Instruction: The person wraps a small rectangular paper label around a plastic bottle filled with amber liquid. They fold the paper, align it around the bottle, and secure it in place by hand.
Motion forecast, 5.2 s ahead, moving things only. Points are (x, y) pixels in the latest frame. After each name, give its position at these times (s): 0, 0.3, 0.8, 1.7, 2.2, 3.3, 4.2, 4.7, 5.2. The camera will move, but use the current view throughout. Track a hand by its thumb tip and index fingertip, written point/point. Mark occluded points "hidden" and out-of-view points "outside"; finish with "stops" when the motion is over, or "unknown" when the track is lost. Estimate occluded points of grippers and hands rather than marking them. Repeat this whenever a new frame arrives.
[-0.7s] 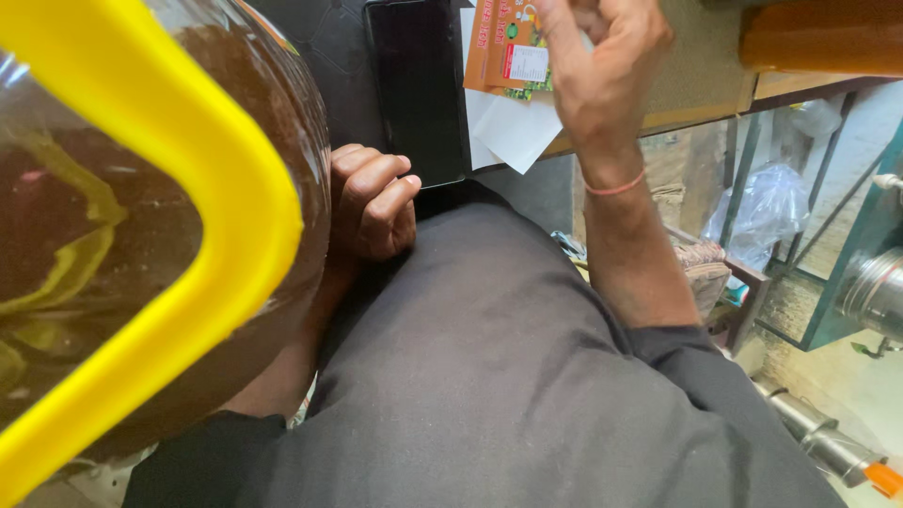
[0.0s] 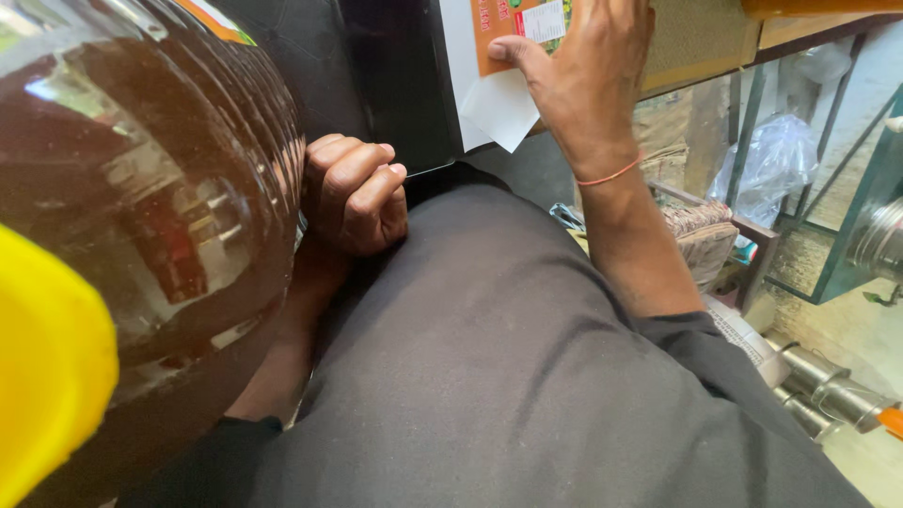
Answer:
orange printed label: (519, 31) (523, 18) (523, 16) (581, 139) (458, 53) (578, 111) (587, 117) (585, 120) (525, 107)
left hand: (390, 159)/(397, 166) (385, 157)/(396, 166) (389, 155)/(396, 161) (502, 155)/(510, 112) (407, 75)/(415, 91) (547, 155)/(557, 123) (565, 155)/(572, 140) (574, 158)/(560, 120) (536, 120)/(525, 77)
right hand: (502, 46)/outside (492, 49)/outside (491, 34)/(566, 4) (644, 144)/(651, 152) (581, 74)/(592, 37) (580, 125)/(580, 92) (582, 173)/(582, 96) (554, 207)/(573, 103) (554, 213)/(589, 127)

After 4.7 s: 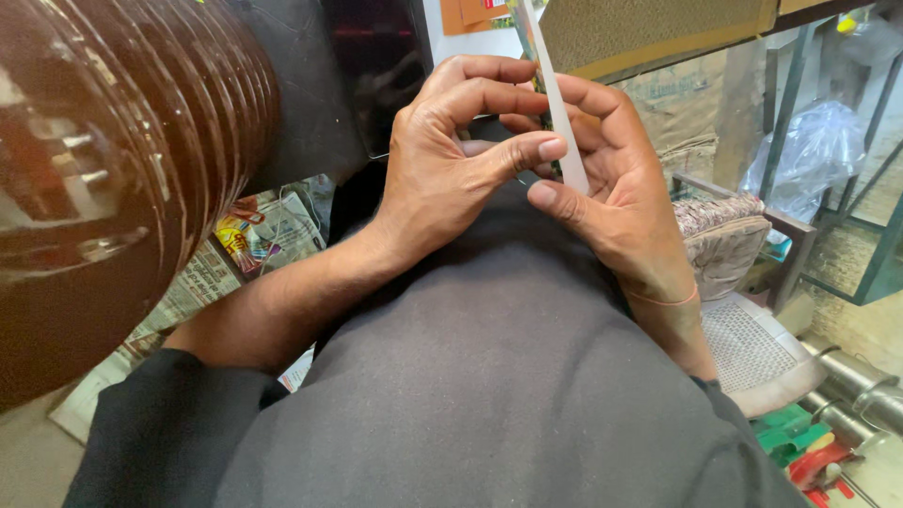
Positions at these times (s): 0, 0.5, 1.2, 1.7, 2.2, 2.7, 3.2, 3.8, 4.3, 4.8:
orange printed label: (555, 102) (493, 85) (389, 71) (383, 67) (549, 145) (614, 170) (637, 157) (634, 182) (586, 176) (552, 181)
small bottle of amber oil: hidden hidden hidden (860, 2) (755, 15) (757, 35) hidden hidden hidden hidden
left hand: (554, 145)/(541, 105) (513, 104)/(504, 59) (405, 98)/(334, 28) (346, 136)/(396, 96) (517, 145)/(519, 82) (594, 179)/(595, 135) (587, 183)/(578, 162) (626, 212)/(632, 207) (612, 204)/(603, 193) (550, 198)/(556, 183)
right hand: (530, 195)/(554, 87) (530, 202)/(567, 111) unknown

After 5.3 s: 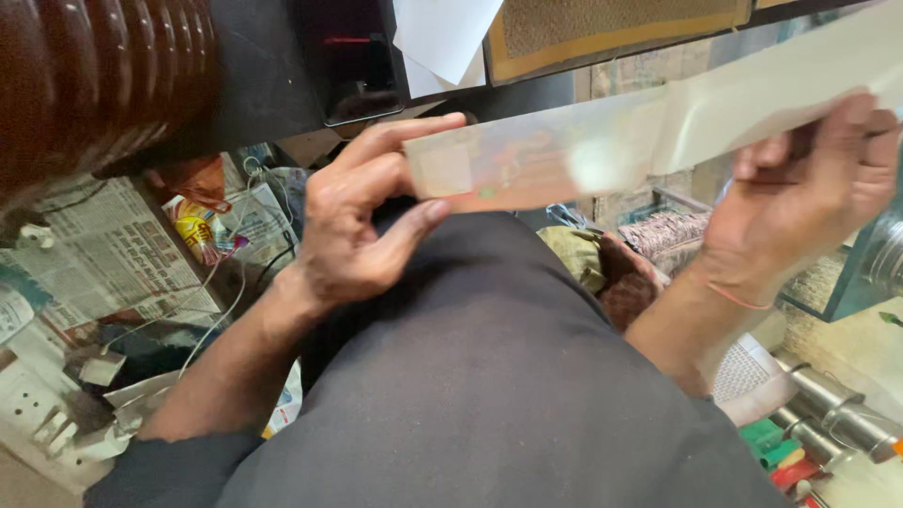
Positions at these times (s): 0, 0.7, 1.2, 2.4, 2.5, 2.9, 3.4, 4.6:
orange printed label: (536, 155) (302, 222) (359, 153) (525, 156) (521, 161) (501, 166) (344, 157) (431, 92)
white backing sheet: (790, 82) (551, 57) (475, 45) (450, 102) stops
left hand: (436, 207)/(438, 185) (278, 249)/(263, 223) (352, 184)/(330, 149) (505, 147)/(510, 143) (505, 144)/(510, 142) (501, 153)/(503, 151) (306, 160)/(303, 155) (333, 61)/(354, 39)
right hand: (842, 106)/(800, 133) (602, 40)/(611, 55) outside (552, 135)/(563, 127) (541, 136)/(545, 125) (521, 157)/(520, 146) (595, 27)/(589, 34) (526, 170)/(534, 181)

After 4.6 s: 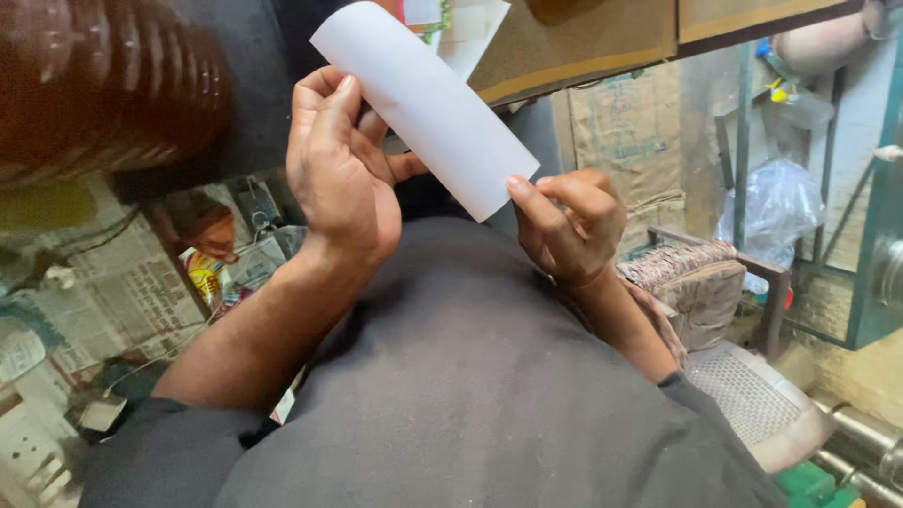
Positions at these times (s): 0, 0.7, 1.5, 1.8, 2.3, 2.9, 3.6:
orange printed label: (423, 110) (578, 159) (543, 167) (547, 247) (512, 260) (524, 265) (528, 266)
left hand: (336, 87)/(355, 70) (541, 244)/(534, 208) (533, 205)/(519, 173) (527, 210)/(497, 170) (499, 225)/(485, 202) (500, 233)/(520, 209) (500, 239)/(524, 214)
right hand: (517, 180)/(525, 185) (567, 181)/(584, 188) (561, 206)/(575, 195) (542, 210)/(550, 197) (526, 232)/(539, 236) (521, 231)/(518, 227) (521, 222)/(520, 220)

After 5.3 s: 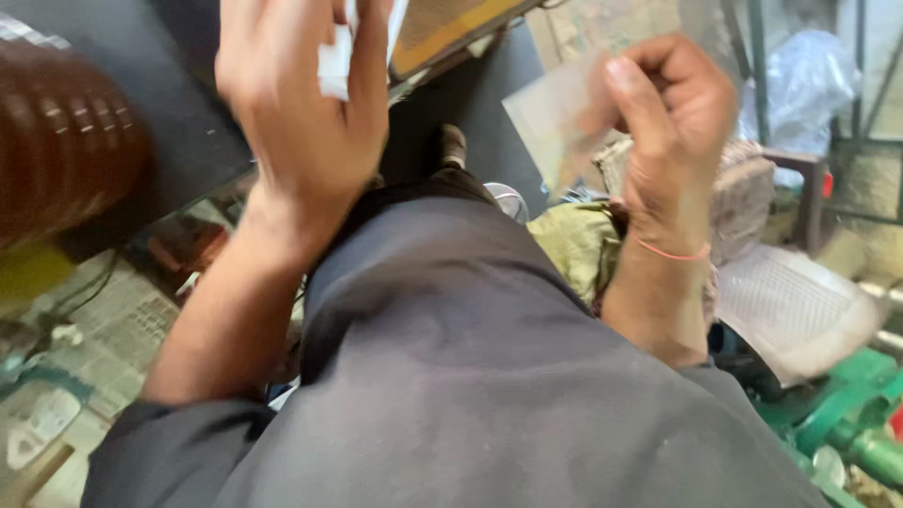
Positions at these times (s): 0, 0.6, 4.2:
orange printed label: (564, 124) (667, 225) outside
right hand: (623, 68)/(619, 82) (755, 206)/(768, 186) outside

